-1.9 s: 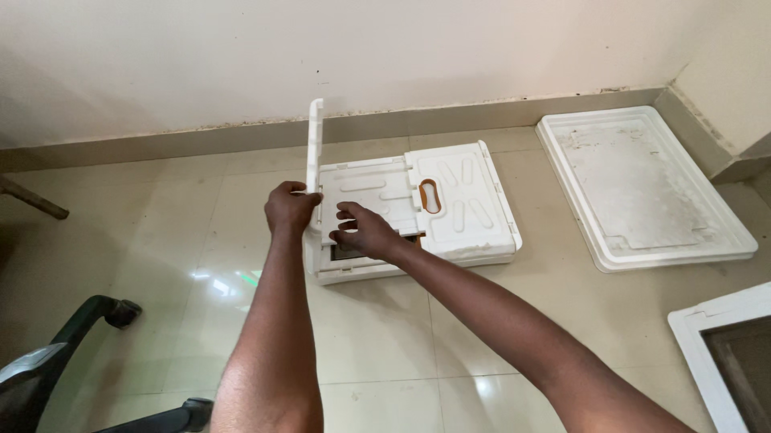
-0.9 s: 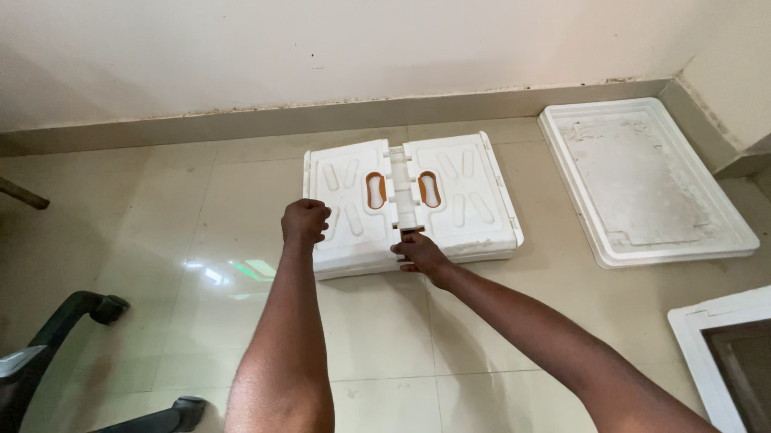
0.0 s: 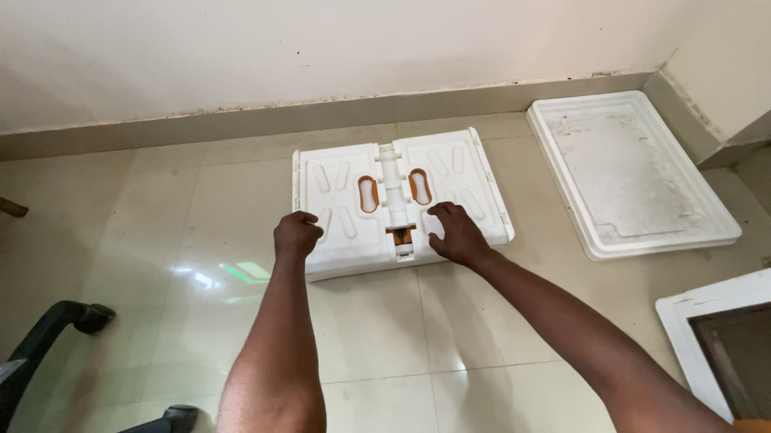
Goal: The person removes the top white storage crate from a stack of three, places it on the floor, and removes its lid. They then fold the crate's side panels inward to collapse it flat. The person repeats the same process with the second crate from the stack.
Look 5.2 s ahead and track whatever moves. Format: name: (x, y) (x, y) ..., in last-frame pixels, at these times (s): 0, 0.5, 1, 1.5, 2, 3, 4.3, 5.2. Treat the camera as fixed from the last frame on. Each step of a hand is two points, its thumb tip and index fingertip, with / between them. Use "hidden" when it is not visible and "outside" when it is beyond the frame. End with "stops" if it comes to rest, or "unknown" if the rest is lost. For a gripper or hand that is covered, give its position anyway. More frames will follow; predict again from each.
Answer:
collapsed white storage crate: (400, 202) (398, 203) (402, 197) (398, 189) (398, 182) (398, 176) (421, 166) (421, 166)
left hand: (317, 232)/(314, 221) (319, 269)/(297, 257) (311, 265)/(295, 243) (309, 254)/(295, 241) (317, 246)/(309, 238) (327, 242)/(317, 233) (388, 126)/(392, 116) (381, 100)/(392, 96)
right hand: (432, 239)/(432, 214) (472, 256)/(488, 206) (474, 253)/(491, 204) (468, 241)/(491, 201) (466, 233)/(489, 198) (465, 227)/(488, 192) (528, 129)/(525, 115) (585, 99)/(571, 90)

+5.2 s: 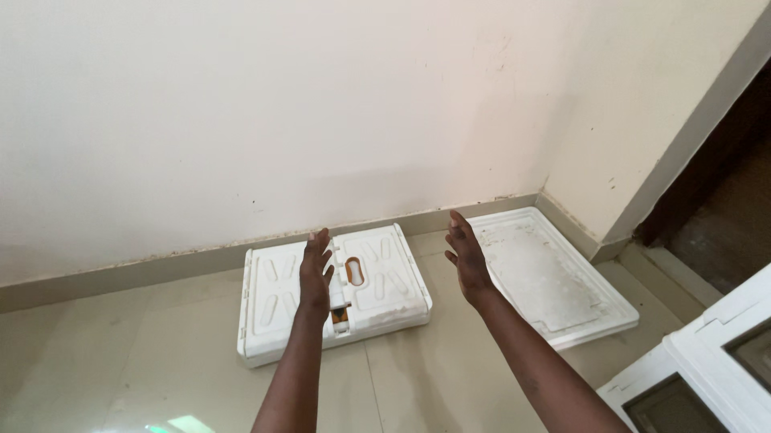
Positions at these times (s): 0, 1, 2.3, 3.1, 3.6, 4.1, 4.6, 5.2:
right hand: (456, 224)/(454, 213) outside unknown

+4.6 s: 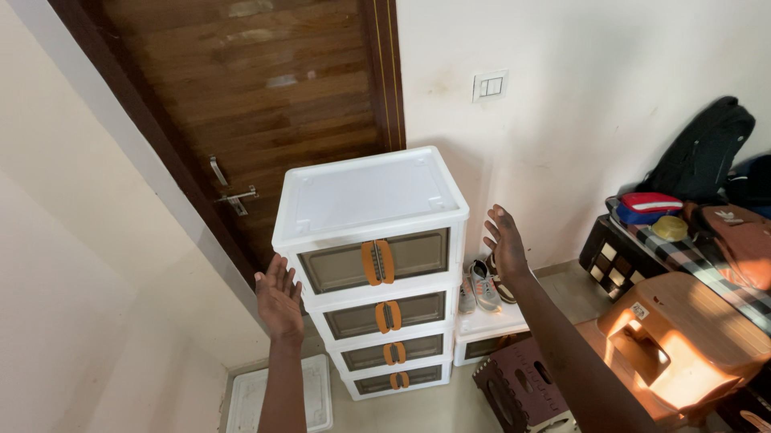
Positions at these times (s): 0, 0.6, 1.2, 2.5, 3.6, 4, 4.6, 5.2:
white crate with tinted doors and orange handles: (377, 259) (377, 259) (373, 257) (376, 259) (379, 255) (379, 261) (379, 258) (349, 266)
white plastic crate lid: (369, 195) (369, 195) (362, 197) (365, 200) (368, 197) (367, 202) (367, 197) (319, 204)
left hand: (255, 276)/(277, 257) (268, 258)/(276, 250) (278, 243)/(270, 242) (292, 239)/(281, 235) (295, 245)/(290, 236) (290, 246)/(288, 241) (284, 247)/(285, 237) (236, 281)/(228, 264)
right hand: (502, 214)/(495, 206) (478, 201)/(477, 201) (446, 206)/(457, 204) (453, 207)/(455, 201) (464, 199)/(458, 194) (459, 204)/(459, 200) (458, 201)/(456, 192) (418, 195)/(413, 185)

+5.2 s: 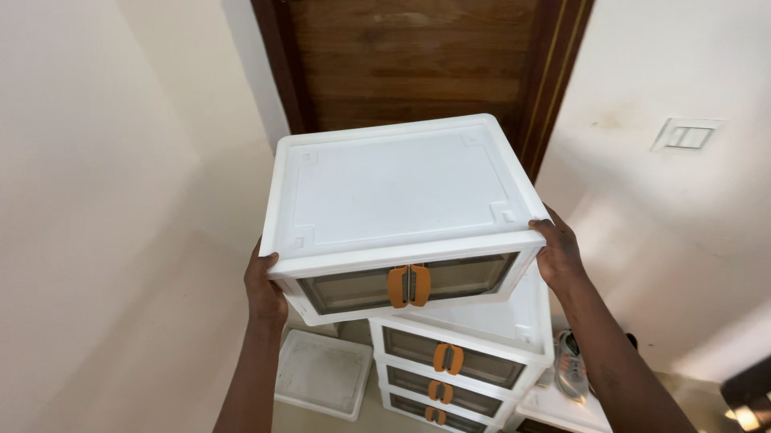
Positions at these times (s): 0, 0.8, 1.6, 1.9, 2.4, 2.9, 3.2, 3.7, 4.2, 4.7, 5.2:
white crate with tinted doors and orange handles: (408, 284) (279, 388) outside outside outside outside outside outside outside outside outside
white plastic crate lid: (399, 192) (220, 295) outside outside outside outside outside outside outside outside outside
left hand: (273, 256)/(275, 227) outside outside outside outside outside outside outside outside outside outside
right hand: (533, 222)/(530, 202) (373, 260)/(366, 237) (321, 366)/(311, 333) (291, 421)/(281, 385) outside outside/(227, 423) outside/(228, 425) outside/(232, 431) outside/(244, 429) outside (257, 423)/(243, 424)

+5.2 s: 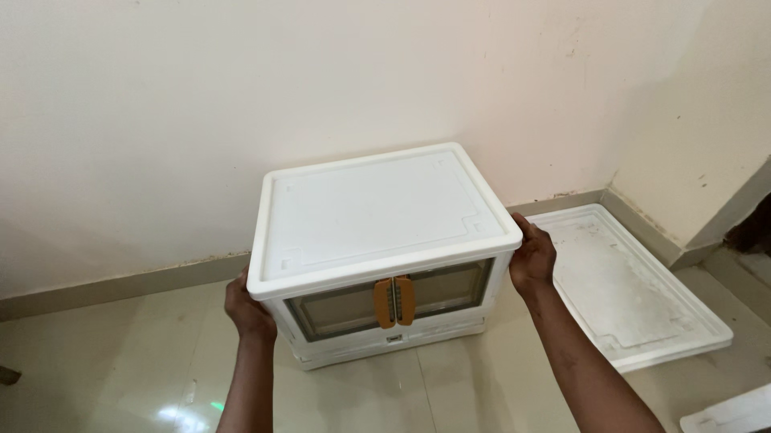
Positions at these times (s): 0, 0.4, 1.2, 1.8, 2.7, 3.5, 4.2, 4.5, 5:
white plastic crate lid: (376, 214) (380, 221) (381, 217) (382, 220) (385, 217) (374, 215) (379, 211) (378, 201) (382, 198)
left hand: (245, 278)/(256, 259) (270, 319)/(281, 312) (276, 309)/(286, 308) (261, 308)/(270, 307) (346, 277)/(336, 254) (379, 273)/(377, 259) (376, 263)/(373, 251) (346, 231)/(335, 220) (236, 242)/(246, 239)
right hand: (534, 226)/(514, 217) (513, 263)/(500, 259) (504, 274)/(491, 281) (518, 257)/(505, 251) (473, 248)/(481, 223) (418, 267)/(420, 250) (417, 259)/(419, 244) (408, 236)/(415, 227) (410, 228)/(416, 218)

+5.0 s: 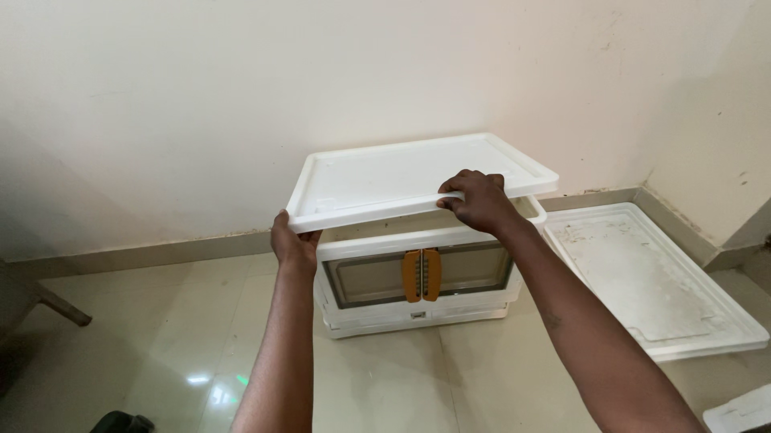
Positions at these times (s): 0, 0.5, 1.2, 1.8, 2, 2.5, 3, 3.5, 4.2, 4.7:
white plastic crate lid: (413, 178) (413, 187) (408, 187) (406, 187) (407, 187) (405, 184) (401, 180) (423, 165) (511, 151) (575, 144)
left hand: (281, 213)/(289, 214) (292, 212)/(297, 209) (302, 218)/(299, 219) (301, 222)/(293, 220) (300, 226)/(295, 223) (302, 228)/(293, 221) (301, 229)/(291, 210) (318, 220)/(312, 205) (464, 187)/(450, 177) (519, 183)/(507, 166)
right hand: (438, 204)/(444, 197) (489, 204)/(497, 203) (533, 200)/(535, 190) (531, 185)/(540, 184) (533, 192)/(540, 183) (535, 191)/(540, 177) (530, 192)/(534, 175) (555, 190)/(557, 168) (652, 212)/(651, 182) (737, 219)/(720, 213)

